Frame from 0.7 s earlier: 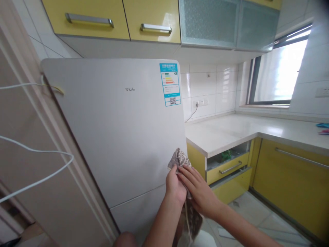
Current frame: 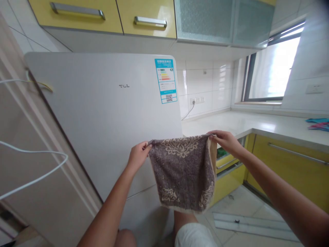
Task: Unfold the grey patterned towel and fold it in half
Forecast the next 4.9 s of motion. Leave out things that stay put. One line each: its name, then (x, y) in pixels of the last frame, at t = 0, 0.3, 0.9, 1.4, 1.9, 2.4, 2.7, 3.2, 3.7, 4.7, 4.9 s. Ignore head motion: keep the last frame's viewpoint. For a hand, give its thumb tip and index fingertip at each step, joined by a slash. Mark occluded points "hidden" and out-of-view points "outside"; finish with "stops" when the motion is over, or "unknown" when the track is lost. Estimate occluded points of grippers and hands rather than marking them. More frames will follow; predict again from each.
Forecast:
grey patterned towel: (183, 174) (177, 171) (180, 171) (182, 170) (181, 175) (186, 170) (188, 174) (190, 180) (185, 173) stops
left hand: (153, 145)/(150, 151) (149, 146)/(150, 147) (150, 142)/(149, 138) (154, 151)/(151, 144) (154, 159)/(155, 153) (156, 151)/(152, 154) (163, 147)/(161, 150) (164, 152)/(159, 160) unknown
right hand: (208, 137)/(206, 136) (209, 141)/(206, 142) (209, 139)/(206, 135) (209, 140)/(206, 139) (210, 153)/(207, 150) (212, 144)/(216, 148) (206, 140)/(211, 146) (209, 145)/(211, 152) (218, 151)/(217, 156) (215, 145)/(211, 142) (216, 144)/(213, 141)

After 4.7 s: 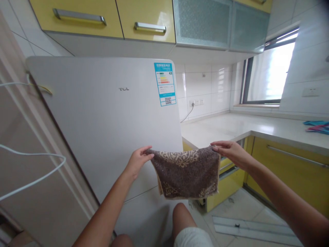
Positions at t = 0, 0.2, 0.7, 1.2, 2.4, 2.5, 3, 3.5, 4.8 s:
grey patterned towel: (187, 173) (186, 175) (185, 176) (185, 177) (192, 181) (191, 179) (197, 173) (208, 206) (204, 189)
left hand: (155, 155)/(153, 147) (156, 156)/(154, 147) (154, 160)/(156, 155) (152, 157)/(153, 160) (190, 157)/(189, 157) (186, 155)/(185, 155) (181, 139)/(185, 141) (197, 199)/(198, 186) (189, 172)/(191, 168)
right hand: (214, 148)/(210, 145) (214, 147)/(211, 144) (215, 148)/(211, 149) (215, 148)/(215, 150) (203, 166)/(198, 158) (205, 161)/(204, 161) (206, 140)/(202, 145) (216, 183)/(208, 188) (211, 173)/(204, 164)

